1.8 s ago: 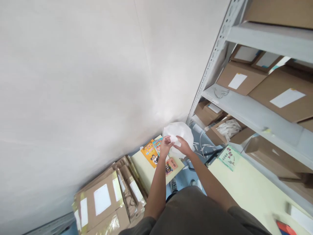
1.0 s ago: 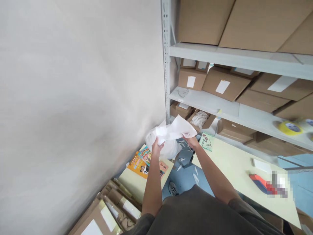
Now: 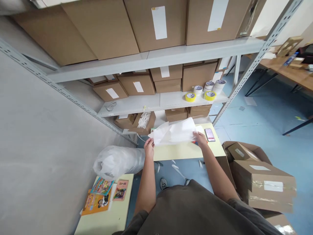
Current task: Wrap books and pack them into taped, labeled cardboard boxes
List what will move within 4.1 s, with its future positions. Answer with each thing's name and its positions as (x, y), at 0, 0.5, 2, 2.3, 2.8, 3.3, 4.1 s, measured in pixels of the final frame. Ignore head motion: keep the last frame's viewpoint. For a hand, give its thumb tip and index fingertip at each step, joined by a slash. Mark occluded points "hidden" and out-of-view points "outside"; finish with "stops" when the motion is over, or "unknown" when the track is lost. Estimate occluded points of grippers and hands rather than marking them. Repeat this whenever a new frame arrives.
white foam wrapping sheet: (174, 132) (172, 139) (176, 147) (174, 148) (174, 147) (168, 149) (170, 148)
left hand: (153, 137)/(152, 138) (164, 140)/(154, 136) (169, 150)/(169, 150) (161, 149)/(161, 150) (162, 147)/(162, 148) (145, 152)/(144, 150) (155, 136)/(154, 135)
right hand: (193, 132)/(194, 133) (188, 141)/(190, 143) (183, 153)/(182, 150) (185, 150)/(184, 149) (176, 153)/(177, 148) (176, 153)/(179, 147) (160, 139)/(163, 135)

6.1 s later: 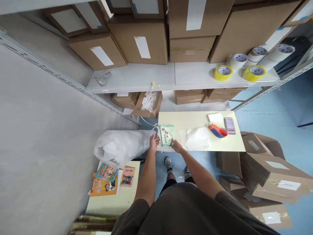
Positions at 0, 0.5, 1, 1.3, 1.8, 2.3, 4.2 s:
white foam wrapping sheet: (185, 139) (184, 139) (184, 139) (186, 139) (185, 138) (180, 137) (179, 137)
light green book: (167, 135) (170, 134) (169, 128) (176, 126) (180, 131) (176, 130) (180, 131)
right hand: (172, 147)/(172, 139) (172, 149)/(170, 141) (172, 135)/(172, 130) (183, 133)/(182, 131) (187, 139)/(188, 136) (180, 135)/(180, 132) (184, 134)/(182, 133)

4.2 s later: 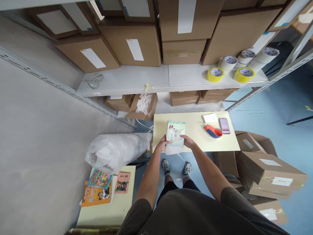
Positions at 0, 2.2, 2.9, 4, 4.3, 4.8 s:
white foam wrapping sheet: (175, 139) (160, 121) (162, 123) stops
light green book: (176, 133) (160, 122) (162, 124) stops
left hand: (171, 143)/(170, 136) (157, 126)/(157, 123) (153, 142)/(148, 137) outside outside outside
right hand: (180, 136)/(178, 134) (164, 121)/(163, 121) (168, 130)/(166, 123) outside outside outside

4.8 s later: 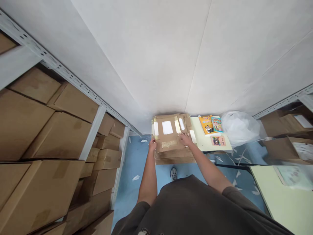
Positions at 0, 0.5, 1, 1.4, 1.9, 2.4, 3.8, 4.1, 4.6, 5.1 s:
small cardboard box with white labels: (167, 133) (174, 128) (240, 139) outside outside outside outside outside outside outside
left hand: (159, 140)/(156, 137) (162, 136)/(159, 132) (219, 140)/(215, 131) (286, 169)/(281, 158) (309, 183)/(308, 177) unknown
right hand: (180, 140)/(178, 134) (188, 136)/(188, 131) (258, 160)/(257, 153) outside outside outside outside outside outside outside

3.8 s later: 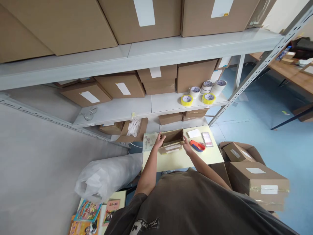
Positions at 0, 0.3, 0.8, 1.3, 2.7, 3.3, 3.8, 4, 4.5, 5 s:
small cardboard box with white labels: (172, 141) (172, 141) (171, 141) (171, 142) (174, 146) (174, 149) (173, 144) stops
left hand: (165, 135)/(161, 132) (161, 137)/(159, 133) (163, 139)/(161, 134) (162, 140)/(163, 137) (166, 144)/(162, 139) (168, 144)/(164, 140) (167, 140)/(162, 136) (166, 140)/(162, 140) (165, 139)/(159, 139) (165, 140)/(159, 139)

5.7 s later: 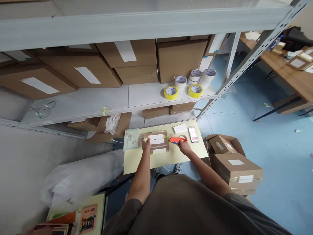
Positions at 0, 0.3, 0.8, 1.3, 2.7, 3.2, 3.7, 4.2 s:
small cardboard box with white labels: (157, 142) (158, 142) (158, 146) (158, 148) (155, 148) (155, 148) (157, 147) (159, 146)
orange and blue tape dispenser: (179, 139) (178, 139) (158, 143) (160, 142) (158, 142) (160, 142) stops
left hand: (149, 138)/(143, 139) (149, 138)/(144, 138) (151, 140)/(147, 139) (151, 136)/(156, 142) (141, 141)/(141, 142) (140, 142)/(140, 144) unknown

